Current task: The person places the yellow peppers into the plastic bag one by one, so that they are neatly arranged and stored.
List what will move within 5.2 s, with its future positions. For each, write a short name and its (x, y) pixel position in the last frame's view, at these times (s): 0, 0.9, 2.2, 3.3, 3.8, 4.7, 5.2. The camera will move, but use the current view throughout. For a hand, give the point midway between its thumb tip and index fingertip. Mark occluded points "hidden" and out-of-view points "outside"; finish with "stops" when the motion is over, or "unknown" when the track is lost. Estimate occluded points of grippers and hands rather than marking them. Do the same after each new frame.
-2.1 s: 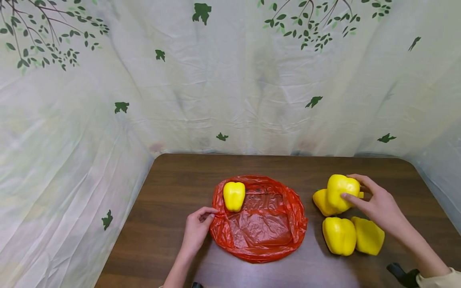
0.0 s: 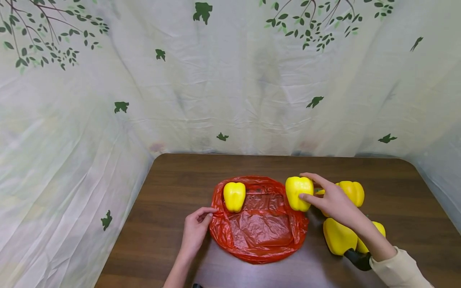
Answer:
yellow bell pepper: (299, 194) (281, 195) (268, 197) (260, 199) (258, 199) stops
right hand: (294, 185) (276, 185) (263, 187) (255, 190) stops

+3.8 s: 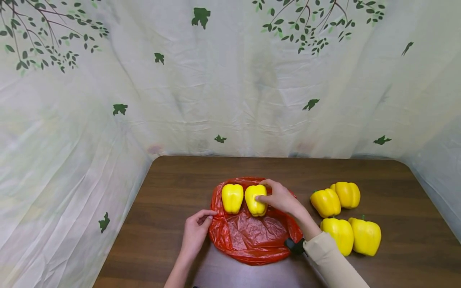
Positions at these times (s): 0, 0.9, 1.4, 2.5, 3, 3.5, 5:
right hand: (251, 191) (251, 190) (253, 190) (260, 191) (268, 195) (279, 196) (316, 207)

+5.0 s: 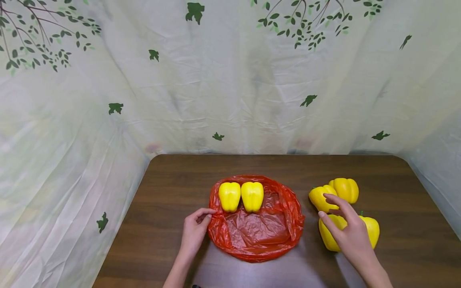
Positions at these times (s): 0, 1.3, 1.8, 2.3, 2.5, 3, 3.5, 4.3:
right hand: (314, 204) (357, 218) (366, 218) (364, 221) (363, 221) (362, 220) (362, 220) (372, 220)

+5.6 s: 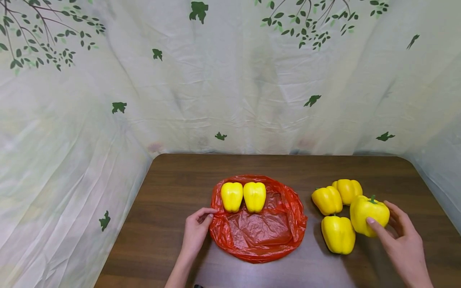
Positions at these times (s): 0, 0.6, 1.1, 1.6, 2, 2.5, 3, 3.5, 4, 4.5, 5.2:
yellow bell pepper: (369, 216) (355, 208) (337, 206) (323, 205) (312, 205) (300, 203) (289, 203) (279, 204) (280, 204) (280, 200) (277, 199)
right hand: (369, 208) (356, 199) (337, 198) (321, 198) (312, 195) (300, 193) (288, 194) (277, 194) (277, 193) stops

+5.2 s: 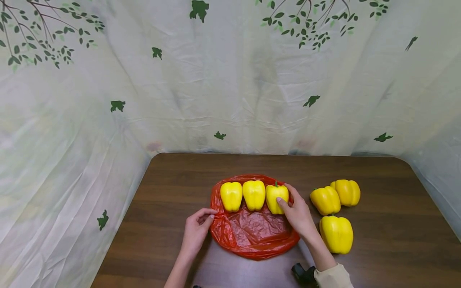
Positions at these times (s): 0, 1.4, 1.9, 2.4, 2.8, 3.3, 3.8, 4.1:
right hand: (275, 190) (272, 194) (274, 196) (278, 197) (286, 197) (298, 202) (310, 204) (317, 208)

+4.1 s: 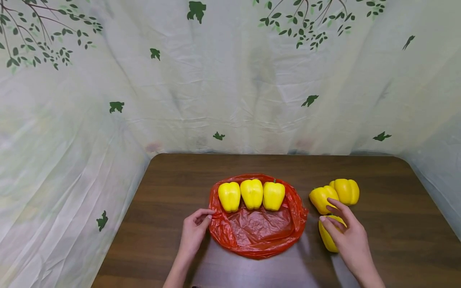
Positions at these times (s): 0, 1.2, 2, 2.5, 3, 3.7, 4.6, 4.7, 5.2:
yellow bell pepper: (331, 234) (331, 234) (336, 236) (332, 235) (332, 230) (328, 225) (305, 221) (302, 221) (290, 221)
right hand: (316, 207) (335, 216) (334, 220) (333, 222) (335, 221) (331, 215) (307, 210) (304, 210) (291, 210)

